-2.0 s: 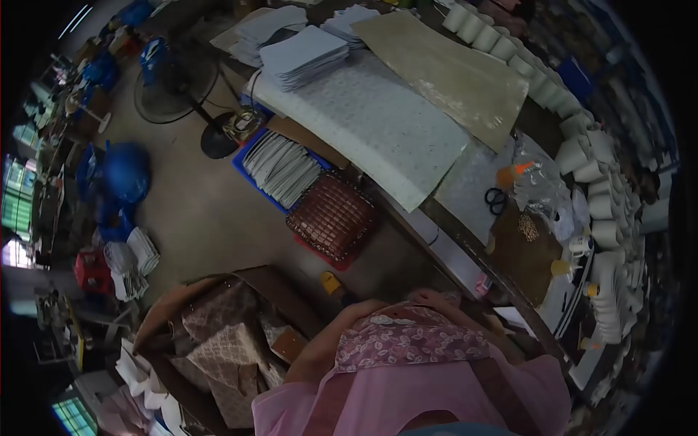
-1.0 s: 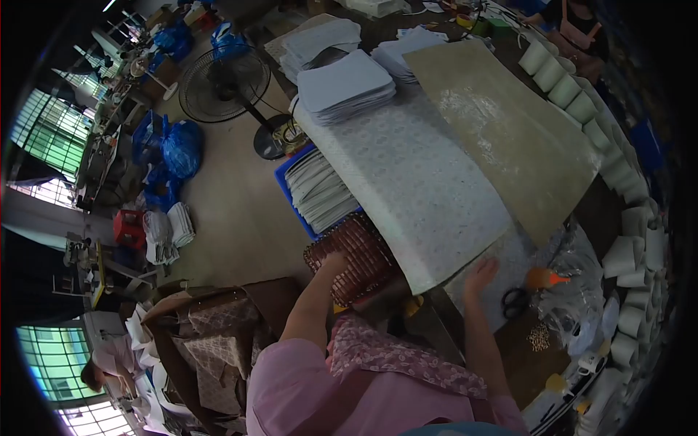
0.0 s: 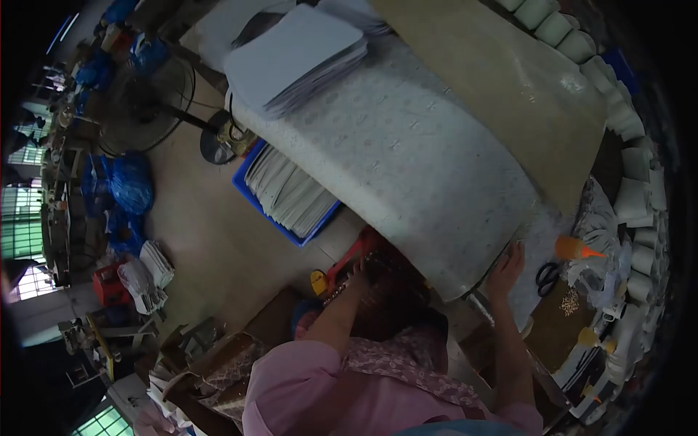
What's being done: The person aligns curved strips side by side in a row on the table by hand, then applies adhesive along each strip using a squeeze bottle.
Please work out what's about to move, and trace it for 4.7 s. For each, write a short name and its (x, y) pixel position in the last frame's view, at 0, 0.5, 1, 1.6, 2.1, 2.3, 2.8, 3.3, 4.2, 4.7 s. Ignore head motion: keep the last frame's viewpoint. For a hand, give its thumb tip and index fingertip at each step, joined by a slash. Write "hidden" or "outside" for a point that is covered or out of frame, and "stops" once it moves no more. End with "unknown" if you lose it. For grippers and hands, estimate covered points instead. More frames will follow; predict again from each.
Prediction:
left hand: (376, 283)/(362, 259) (410, 283)/(399, 255) (408, 193)/(404, 161) (387, 189)/(379, 162) (406, 259)/(415, 236) (389, 247)/(395, 226) (394, 248)/(392, 229) (321, 202)/(324, 198) (480, 131)/(473, 109) (493, 156)/(494, 136)
right hand: (507, 256)/(515, 244) (517, 265)/(528, 252) (516, 259)/(526, 250) (511, 262)/(523, 254) (508, 267)/(519, 260) (501, 280)/(509, 275) (474, 320)/(477, 318) (479, 317)/(482, 314) (544, 313)/(552, 312) (583, 265)/(584, 269)

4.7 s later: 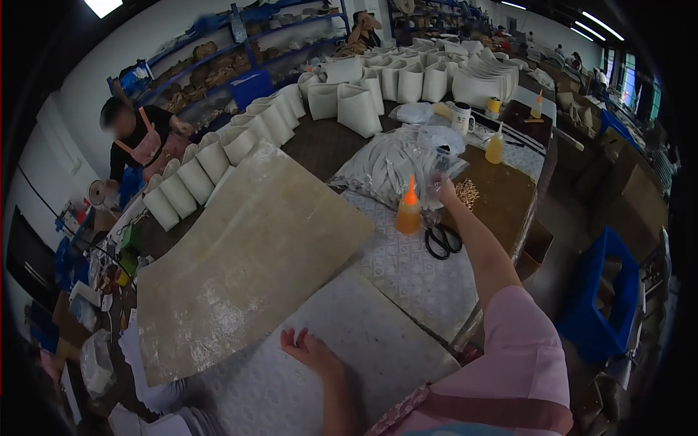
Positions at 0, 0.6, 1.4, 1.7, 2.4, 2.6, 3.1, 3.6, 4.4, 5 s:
large glossy beige board: (251, 262) (251, 262) (245, 260) (239, 269) (242, 269) (258, 275) stops
bunch of curved white strips: hidden hidden (436, 195) (439, 188) (484, 203) (409, 231) (330, 296) (374, 294) (395, 284) (372, 301)
second bunch of curved white strips: hidden hidden hidden hidden hidden hidden hidden (358, 327) (362, 297) (339, 313)
left hand: (305, 337)/(285, 330) (309, 332)/(296, 322) (251, 317)/(244, 316) (241, 341)/(232, 337) (228, 349)/(220, 343) (228, 361)/(214, 363) (330, 325)/(327, 314) (328, 336)/(332, 323) (379, 318)/(378, 318) (375, 346)/(370, 336)
right hand: (424, 186)/(429, 182) (411, 186)/(424, 178) (430, 179)/(426, 181) (439, 184)/(438, 186) (471, 220)/(470, 218) (411, 256)/(409, 255) (353, 331)/(343, 325) (390, 320)/(378, 319) (390, 305)/(380, 302) (384, 332)/(378, 329)

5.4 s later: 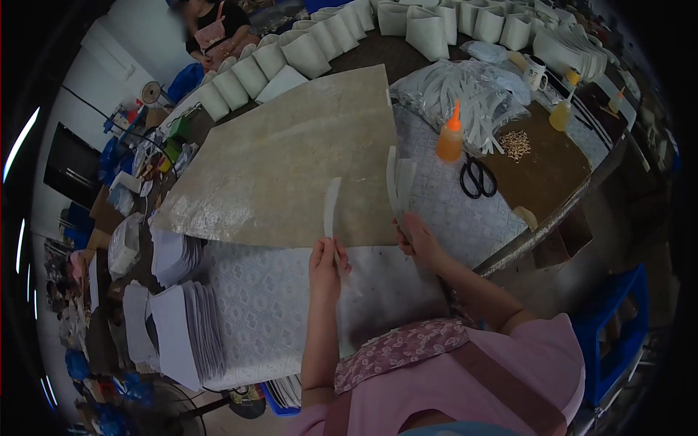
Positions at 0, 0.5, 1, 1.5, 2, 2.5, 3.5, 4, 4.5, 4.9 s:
bunch of curved white strips: (399, 196) (403, 255) (390, 215) (377, 223) (421, 229) (452, 182) (406, 228) (402, 233) stops
second bunch of curved white strips: (330, 218) (376, 254) (344, 226) (368, 230) (401, 256) (392, 208) (387, 209) stops
left hand: (327, 239)/(337, 239) (366, 244)/(384, 242) (341, 247)/(352, 238) (366, 250)/(364, 243) (405, 273)/(397, 263) (399, 232)/(396, 232) (394, 229)/(382, 232) (388, 234)/(380, 238) stops
right hand: (402, 218)/(395, 224) (398, 234)/(387, 232) (387, 214)/(372, 221) (371, 240)/(359, 241) (410, 238)/(401, 238) (434, 193)/(432, 192) (402, 218)/(392, 206) (396, 222)/(387, 208) stops

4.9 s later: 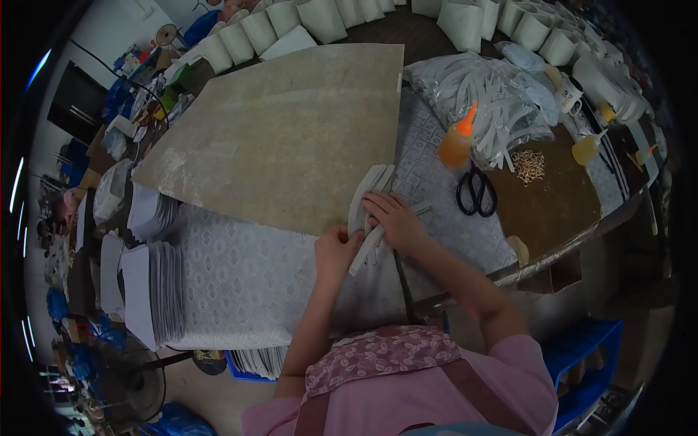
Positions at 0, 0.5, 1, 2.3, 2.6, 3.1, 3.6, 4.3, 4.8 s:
bunch of curved white strips: (375, 234) (375, 236) (374, 236) (364, 234) (360, 233) (353, 233) (353, 234) (346, 231) (345, 232)
second bunch of curved white strips: (360, 204) (356, 205) (354, 207) (348, 207) (346, 207) (345, 203) (340, 208) stops
left hand: (360, 233)/(350, 236) (359, 234)/(347, 233) (353, 234)/(346, 239) (344, 235)/(340, 237) (340, 237)/(335, 235) (338, 234)/(333, 231) (334, 240)/(328, 239) (324, 231)/(320, 231) (323, 230)/(319, 231)
right hand: (373, 222)/(366, 203) (373, 223)/(364, 202) (373, 222)/(363, 203) (364, 223)/(352, 203) (360, 218)/(351, 202) (355, 217)/(346, 201) (353, 219)/(343, 204) (347, 216)/(339, 202) (347, 219)/(335, 202)

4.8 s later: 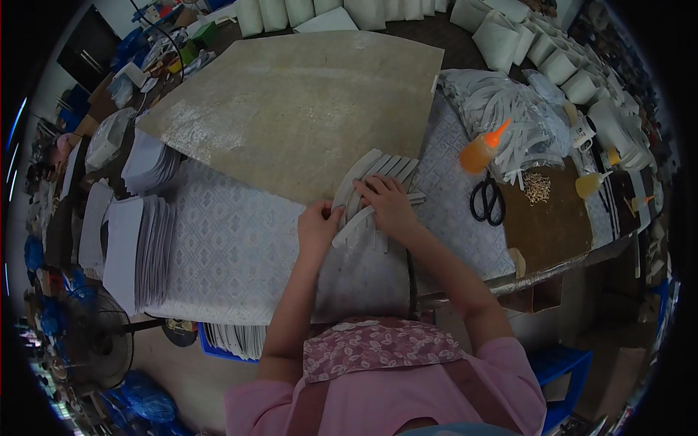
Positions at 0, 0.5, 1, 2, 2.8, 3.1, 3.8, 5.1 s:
bunch of curved white strips: (363, 215) (358, 213) (352, 213) (345, 207) (411, 183) (471, 170) (395, 175) (337, 195)
left hand: (340, 209)/(334, 210) (331, 215)/(324, 215) (331, 216)/(324, 217) (324, 209)/(321, 219) (355, 200)/(354, 176) (386, 202)/(387, 173) (376, 211)/(374, 201) (315, 199)/(309, 200)
right hand: (368, 202)/(360, 183) (363, 198)/(356, 182) (355, 199)/(349, 180) (349, 194)/(343, 177) (402, 159)/(401, 143) (454, 162)/(444, 156) (379, 184)/(366, 184) (348, 186)/(341, 174)

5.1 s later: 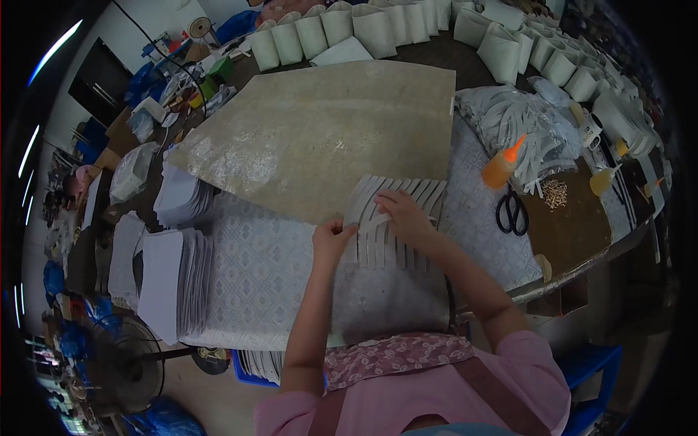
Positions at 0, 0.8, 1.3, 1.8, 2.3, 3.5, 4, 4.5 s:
bunch of curved white strips: (377, 221) (360, 223) (355, 217) (358, 223) (352, 218) (343, 218) (337, 215) (335, 214)
second bunch of curved white strips: (398, 216) (389, 214) (388, 213) (387, 214) (386, 216) stops
left hand: (354, 227)/(348, 228) (349, 221)/(340, 225) (338, 228)/(331, 225) (343, 230)/(336, 223) (337, 228)/(331, 224) (328, 221)/(323, 227) (320, 226)/(314, 229) (321, 226)/(314, 229)
right hand: (386, 212)/(379, 202) (367, 215)/(360, 201) (361, 214)/(358, 205) (364, 216)/(360, 201) (361, 211)/(359, 203) (351, 210)/(347, 200) (349, 209)/(343, 199) (342, 208)/(338, 195)

